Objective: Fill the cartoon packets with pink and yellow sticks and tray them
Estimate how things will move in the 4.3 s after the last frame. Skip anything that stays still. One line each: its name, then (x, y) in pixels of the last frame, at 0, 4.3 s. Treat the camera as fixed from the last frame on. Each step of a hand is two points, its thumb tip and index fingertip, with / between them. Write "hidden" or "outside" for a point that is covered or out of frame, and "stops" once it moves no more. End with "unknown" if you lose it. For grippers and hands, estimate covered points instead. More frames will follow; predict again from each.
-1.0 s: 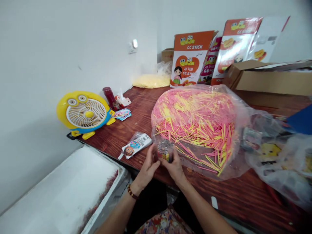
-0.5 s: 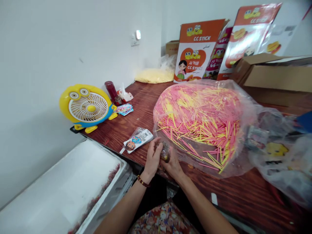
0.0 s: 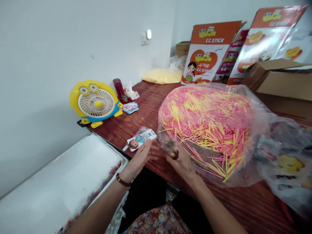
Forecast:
stack of filled cartoon packets: (170, 148) (111, 168)
left hand: (151, 141)/(160, 143) (104, 150)/(107, 151)
right hand: (168, 155)/(165, 143) (154, 165)/(148, 162)

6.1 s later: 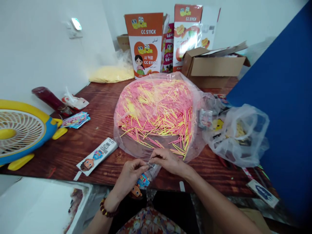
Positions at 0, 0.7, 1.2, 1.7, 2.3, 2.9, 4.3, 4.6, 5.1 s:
clear cartoon packet: (144, 179) (142, 175) (141, 176) (140, 175) (143, 174) (147, 167) (126, 153) (122, 154) (118, 163)
bunch of pink and yellow sticks: hidden hidden hidden (165, 137) (164, 141) (160, 139) (123, 150) (119, 151) (119, 158)
left hand: (148, 167)/(146, 173) (143, 167)/(143, 175) (141, 168)/(143, 175) (141, 167)/(142, 172) (142, 166)/(143, 170) (145, 163)/(147, 165) (131, 142)/(135, 141) (125, 143)/(129, 145) (123, 148)/(125, 148)
right hand: (150, 161)/(153, 165) (170, 123)/(170, 122) (167, 122)/(168, 125) (163, 137)/(164, 137) (162, 139)/(160, 139) (163, 133)/(161, 132) (142, 141)/(143, 142) (140, 142)/(141, 144) (156, 158)/(157, 158)

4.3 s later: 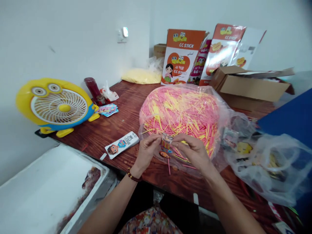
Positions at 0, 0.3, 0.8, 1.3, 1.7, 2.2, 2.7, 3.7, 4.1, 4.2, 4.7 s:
clear cartoon packet: (166, 147) (156, 147) (145, 154) (148, 153) stops
clear cartoon packet: hidden hidden (135, 139) (135, 139) (135, 139) (131, 140) (132, 141) (169, 166) (168, 166) (169, 167) (167, 165)
bunch of pink and yellow sticks: (167, 144) (156, 144) (146, 151) (151, 148) stops
bunch of pink and yellow sticks: hidden hidden hidden hidden hidden (187, 138) (181, 144) (174, 148) (190, 143) (189, 144) (181, 149)
left hand: (161, 139)/(164, 139) (153, 139)/(155, 142) (144, 144)/(145, 144) (126, 138)/(123, 134) (127, 139)/(123, 136) (125, 136)/(123, 138) (122, 133)/(120, 134) (168, 158)/(165, 161) (166, 159)/(165, 163) (166, 160)/(166, 163) (165, 158)/(166, 161)
right hand: (173, 141)/(172, 142) (166, 142)/(165, 144) (173, 162)/(173, 162) (186, 137)/(185, 136) (187, 136)/(185, 137) (184, 136)/(183, 137) (180, 143)/(178, 143) (174, 150)/(174, 155) (186, 141)/(183, 140) (190, 139)/(188, 137) (181, 144)/(178, 143)

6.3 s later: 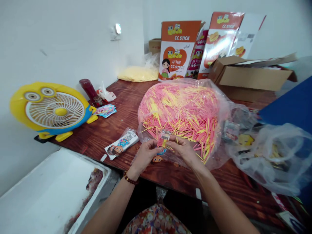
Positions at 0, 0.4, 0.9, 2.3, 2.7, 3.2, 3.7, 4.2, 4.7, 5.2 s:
clear cartoon packet: (161, 146) (160, 149) (156, 150) (153, 151) stops
clear cartoon packet: (122, 143) (122, 143) (122, 143) (127, 138) (125, 141) (128, 142) (146, 153) (149, 158) (153, 156) (154, 161)
bunch of pink and yellow sticks: (162, 143) (160, 144) (155, 145) (144, 152) (144, 152) (144, 152) hidden hidden hidden hidden
bunch of pink and yellow sticks: hidden hidden hidden hidden hidden hidden hidden (189, 131) (183, 140) (187, 138)
left hand: (165, 148)/(164, 146) (162, 147)/(160, 149) (160, 151)/(158, 148) (125, 140)/(123, 136) (123, 138)/(121, 137) (130, 140)/(127, 137) (147, 150)/(144, 147) (150, 153)/(148, 149) (154, 150)/(151, 150) (157, 151)/(152, 151)
right hand: (166, 143)/(166, 143) (163, 146)/(163, 146) (161, 142)/(162, 145) (199, 135)/(198, 135) (198, 135)/(194, 134) (195, 133)/(193, 133) (187, 130)/(188, 133) (186, 129)/(185, 131) (181, 139)/(179, 139) (184, 137)/(183, 140)

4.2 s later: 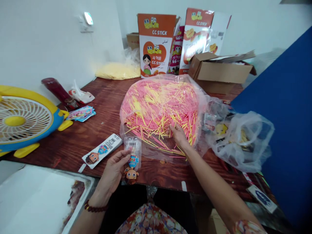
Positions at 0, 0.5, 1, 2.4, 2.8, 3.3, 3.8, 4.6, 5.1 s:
clear cartoon packet: (132, 161) (136, 159) (137, 163) (136, 168) (139, 167) (140, 168) (143, 168) (148, 168) (146, 162)
bunch of pink and yellow sticks: (172, 127) (167, 136) (171, 133) (171, 136) (167, 138) (165, 139) (154, 144) (167, 139) (156, 145)
left hand: (132, 155)/(131, 151) (136, 152)/(134, 152) (139, 152)/(135, 152) (138, 157)/(135, 158) (141, 157)/(137, 158) (142, 156)/(140, 157) (149, 158)/(146, 161) (150, 160)/(151, 164) (147, 155)/(149, 155)
right hand: (169, 125)/(169, 127) (165, 135)/(164, 136) (167, 133)/(168, 136) (168, 136)/(169, 137) (165, 137)/(165, 135) (163, 138)/(162, 138) (153, 148)/(152, 152) (166, 135)/(162, 134) (154, 143)/(150, 140)

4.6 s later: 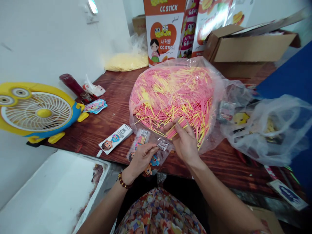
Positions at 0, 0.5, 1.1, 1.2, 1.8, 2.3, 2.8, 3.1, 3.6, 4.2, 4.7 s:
clear cartoon packet: (157, 156) (156, 150) (146, 139) (141, 141) (140, 145) stops
bunch of pink and yellow sticks: (176, 128) (164, 134) (148, 135) (142, 136) (141, 141) stops
left hand: (159, 148)/(160, 153) (156, 143)/(158, 144) (143, 132)/(145, 131) (137, 133)/(140, 132) (132, 141)/(132, 135) (117, 134)/(115, 131) (119, 133)/(117, 131) (118, 131)/(116, 132) (114, 129)/(113, 130) (111, 129)/(113, 129) (119, 129)/(117, 128)
right hand: (176, 124)/(171, 123) (162, 131)/(158, 129) (154, 129)/(155, 132) (147, 129)/(148, 132) (167, 126)/(166, 128) (198, 123)/(195, 121) (196, 120)/(194, 120) (197, 119)/(193, 119) (189, 113)/(189, 116) (174, 119)/(176, 122) (173, 125)/(172, 125)

